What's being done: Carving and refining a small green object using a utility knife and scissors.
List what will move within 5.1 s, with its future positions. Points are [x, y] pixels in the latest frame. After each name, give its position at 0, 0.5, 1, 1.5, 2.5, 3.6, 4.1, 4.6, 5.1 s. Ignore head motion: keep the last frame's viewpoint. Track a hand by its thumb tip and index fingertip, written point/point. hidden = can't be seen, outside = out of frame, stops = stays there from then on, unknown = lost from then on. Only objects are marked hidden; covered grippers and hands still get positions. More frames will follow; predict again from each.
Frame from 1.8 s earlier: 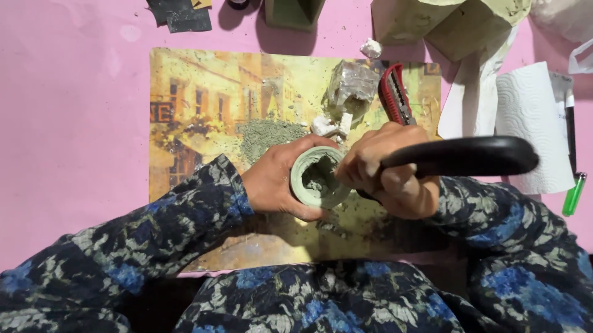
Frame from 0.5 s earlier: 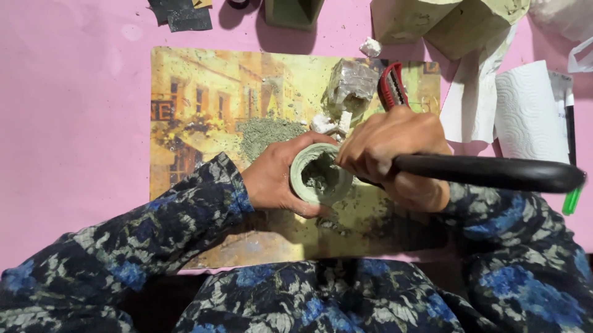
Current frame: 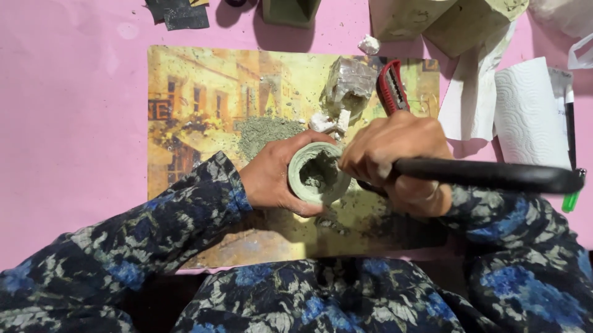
small green cylindrical holder: [319, 173] [319, 175] [318, 172] [320, 173] [319, 175] [317, 174] [297, 169] [300, 119] [297, 94]
black-handled scissors: [422, 168] [412, 153] [406, 155] [390, 114] [424, 145] [485, 128] [473, 134] [500, 128] [501, 142]
left hand: [321, 211]/[333, 146] [322, 213]/[334, 147] [321, 210]/[335, 145] [319, 212]/[334, 148] [323, 215]/[334, 147] [320, 216]/[333, 141] [299, 204]/[318, 136] [319, 144]/[337, 128] [311, 142]/[327, 122]
right hand: [430, 182]/[409, 187] [415, 176]/[399, 178] [414, 174]/[402, 170] [384, 153]/[373, 167] [401, 160]/[383, 177] [556, 111]/[464, 147] [545, 124]/[454, 158] outside/[488, 88] [553, 147]/[458, 110]

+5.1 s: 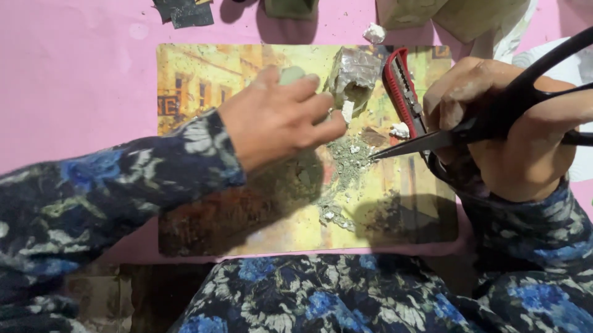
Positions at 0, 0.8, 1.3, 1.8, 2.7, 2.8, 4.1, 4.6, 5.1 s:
small green cylindrical holder: [295, 85] [276, 145] [268, 151] [271, 160] [270, 152] [271, 152] [274, 161] [274, 165] [272, 169]
black-handled scissors: [491, 123] [454, 94] [422, 115] [438, 140] hidden hidden [507, 134] [479, 122] [454, 111]
red utility knife: [406, 98] [406, 98] [406, 98] [406, 98] [406, 98] [406, 98] [406, 98] [406, 98] [385, 90]
left hand: [311, 133]/[325, 113] [277, 156]/[284, 115] [250, 150]/[278, 117] [264, 156]/[279, 125] [256, 147]/[278, 122] [256, 147]/[278, 123] [264, 160]/[288, 144] [281, 177]/[296, 147] [257, 160]/[292, 139]
right hand: [539, 124]/[450, 92] [404, 117]/[401, 101] [415, 122]/[372, 95] [453, 129]/[386, 140] [390, 201]/[379, 188] [373, 213]/[349, 180] [404, 105]/[419, 109] [421, 77]/[422, 67] [431, 134]/[394, 114]

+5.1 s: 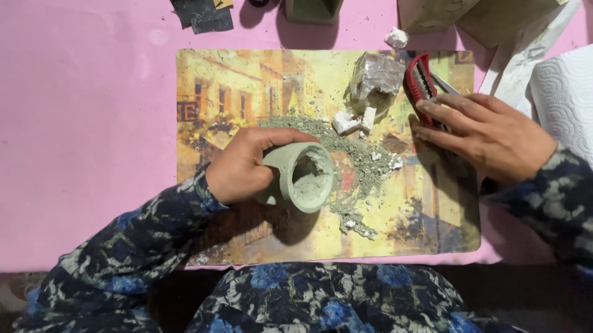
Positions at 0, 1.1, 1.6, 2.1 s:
red utility knife: [424, 98] [389, 148] [435, 152] [481, 155]
left hand: [280, 166]/[317, 145] [275, 165]/[305, 147] [287, 151]/[305, 133] [299, 149]/[331, 129]
right hand: [457, 140]/[419, 120] [403, 165]/[382, 132] [372, 169]/[370, 154] [357, 163]/[375, 160]

